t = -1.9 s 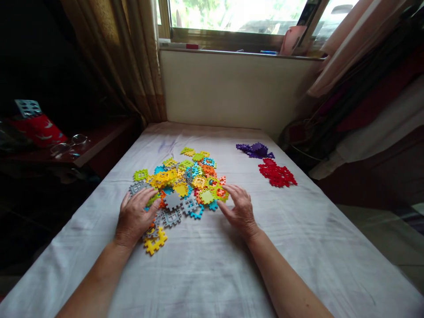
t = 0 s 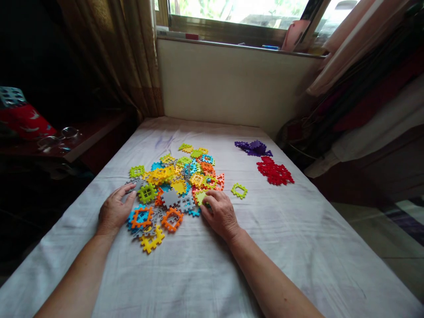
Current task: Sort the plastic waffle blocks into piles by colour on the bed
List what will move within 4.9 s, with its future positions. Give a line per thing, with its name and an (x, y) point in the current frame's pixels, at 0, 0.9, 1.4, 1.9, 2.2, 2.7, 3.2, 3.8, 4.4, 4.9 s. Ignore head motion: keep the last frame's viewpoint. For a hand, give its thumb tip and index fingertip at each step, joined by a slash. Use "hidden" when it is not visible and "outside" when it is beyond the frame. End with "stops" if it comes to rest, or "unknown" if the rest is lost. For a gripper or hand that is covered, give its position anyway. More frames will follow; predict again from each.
lime green solid block: (201, 198) (238, 191) (242, 190) (242, 190) hidden hidden hidden hidden hidden hidden
lime green open-frame block: hidden hidden (210, 181) (241, 180) (244, 184) (243, 185) (242, 186) hidden hidden hidden
lime green window block: (147, 193) (147, 193) (147, 193) (147, 193) (147, 193) (149, 192) (173, 204) (243, 184) stops
left hand: (133, 192)/(135, 188) (132, 192)/(135, 187) (133, 192)/(135, 188) (133, 192)/(136, 188) (134, 192)/(136, 187) (147, 195)/(144, 189) (164, 205)/(163, 201) (173, 215)/(175, 198) (147, 202)/(157, 196) (139, 195)/(145, 189)
right hand: (203, 204)/(203, 204) (236, 193)/(235, 187) (209, 187)/(210, 179) (237, 182)/(239, 177) (240, 185)/(242, 181) (222, 183)/(221, 179) (178, 207)/(176, 196) (244, 179)/(240, 176) (206, 177)/(207, 166) (208, 185)/(202, 183)

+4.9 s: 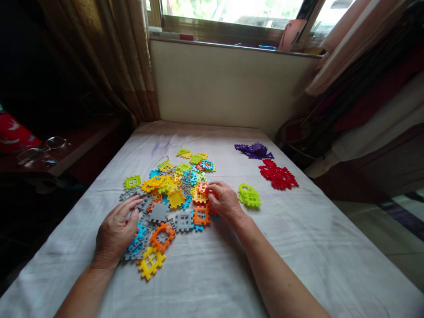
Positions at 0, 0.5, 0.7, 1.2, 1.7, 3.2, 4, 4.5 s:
lime green waffle block: (200, 177) (202, 180) (203, 180) (225, 176) (244, 190) hidden hidden hidden
lime green arch-window block: (132, 182) (132, 182) (132, 182) (132, 182) (132, 182) (135, 180) (205, 202) (247, 184)
left hand: (136, 210)/(142, 202) (130, 207)/(135, 202) (126, 205)/(131, 200) (127, 204)/(131, 200) (127, 205)/(132, 200) (136, 181)/(132, 179) (202, 201)/(198, 199) (169, 189)/(169, 182)
right hand: (211, 194)/(204, 192) (206, 188)/(201, 182) (207, 185)/(206, 181) (231, 183)/(228, 179) (238, 194)/(239, 182) (195, 213)/(193, 206) (206, 204)/(201, 202) (250, 181)/(247, 177)

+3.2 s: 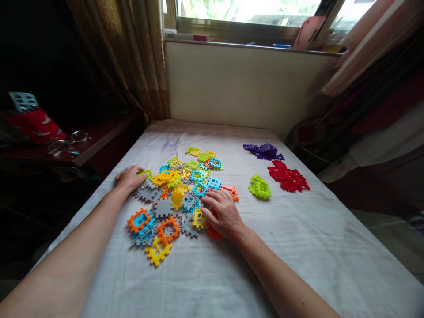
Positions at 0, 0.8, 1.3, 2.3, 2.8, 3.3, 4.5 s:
lime green arch-window block: (145, 174) (213, 196) (254, 183) hidden hidden hidden hidden
lime green solid block: hidden hidden hidden (170, 177) (194, 182) (239, 176) (257, 183)
left hand: (146, 174)/(142, 172) (209, 195)/(206, 194) (177, 183)/(178, 176) (167, 185)/(169, 183) (187, 182)/(189, 180) (201, 195)/(201, 185) (140, 177)/(140, 176)
right hand: (202, 208)/(199, 201) (213, 198)/(208, 196) (258, 180)/(255, 176) (243, 183)/(239, 181) (222, 190)/(219, 181) (246, 178)/(243, 174) (196, 200)/(196, 198)

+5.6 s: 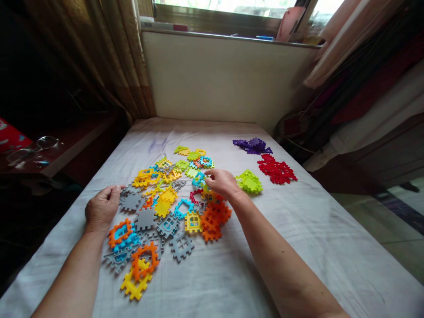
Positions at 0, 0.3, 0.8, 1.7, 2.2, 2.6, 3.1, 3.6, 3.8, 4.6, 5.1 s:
lime green waffle block: (203, 180) (229, 171) (228, 168) hidden hidden hidden hidden hidden hidden hidden hidden
light blue open-frame block: (198, 179) (232, 171) (193, 175) (193, 175) hidden hidden hidden hidden hidden hidden hidden
light blue and orange frame blocks: (205, 163) (205, 163) (205, 163) (204, 162) (194, 185) (193, 189) (193, 189) (193, 189) (193, 189) hidden hidden
lime green open-frame block: hidden hidden hidden hidden (209, 174) (209, 175) (231, 158) (240, 169) (239, 169) hidden hidden
light blue window block: hidden hidden hidden hidden (196, 164) (196, 164) (196, 164) (196, 164) (196, 164) (196, 164) (192, 174)
right hand: (207, 179)/(204, 176) (235, 172)/(232, 169) (232, 170)/(225, 167) (206, 168)/(206, 161) (200, 192)/(199, 186) (213, 178)/(211, 175) (231, 164)/(233, 160) (241, 164)/(245, 170) (236, 163)/(239, 166) (197, 178)/(196, 179) (204, 167)/(204, 173)

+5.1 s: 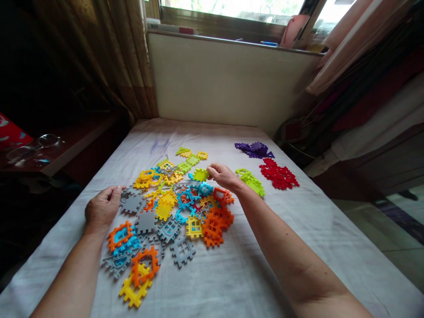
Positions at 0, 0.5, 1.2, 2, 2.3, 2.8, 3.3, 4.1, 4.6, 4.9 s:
lime green solid block: (201, 175) (211, 179) (211, 169) (232, 173) (233, 176) hidden hidden hidden hidden hidden
light blue window block: (195, 177) (208, 188) (208, 180) stops
lime green waffle block: (192, 161) (192, 161) (192, 161) (192, 161) (192, 161) (192, 161) (193, 159) (229, 180) hidden hidden
lime green waffle block: hidden hidden hidden hidden hidden hidden hidden (196, 157) (193, 158) (207, 163)
right hand: (207, 169)/(207, 176) (216, 172)/(218, 179) (215, 165)/(214, 175) (235, 169)/(237, 170) (239, 173)/(238, 173) (199, 166)/(197, 160) (195, 164)/(197, 160) (218, 168)/(218, 164) (196, 162)/(196, 161) (205, 164)/(204, 164)

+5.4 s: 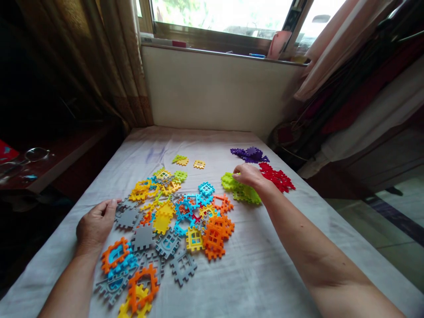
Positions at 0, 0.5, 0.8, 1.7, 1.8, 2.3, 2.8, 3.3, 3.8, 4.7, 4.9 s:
lime green waffle block: (180, 159) (180, 159) (178, 159) (237, 178) hidden hidden hidden hidden hidden hidden hidden
pile of lime green blocks: (242, 189) (242, 189) (242, 189) (242, 189) (238, 184) (223, 167) (212, 154) (216, 157) stops
yellow solid block: (183, 163) (183, 163) (183, 163) (183, 163) (183, 163) (183, 163) (183, 163) (183, 163) (182, 162) (199, 184) hidden
right hand: (235, 175)/(234, 175) (194, 163)/(193, 158) (181, 161)/(179, 158) (238, 184)/(239, 175) (235, 192)/(240, 175) (219, 176)/(224, 164) (211, 160)/(215, 150) (183, 168)/(182, 165) (187, 172)/(184, 170) (190, 183)/(190, 179) (184, 182)/(184, 174)

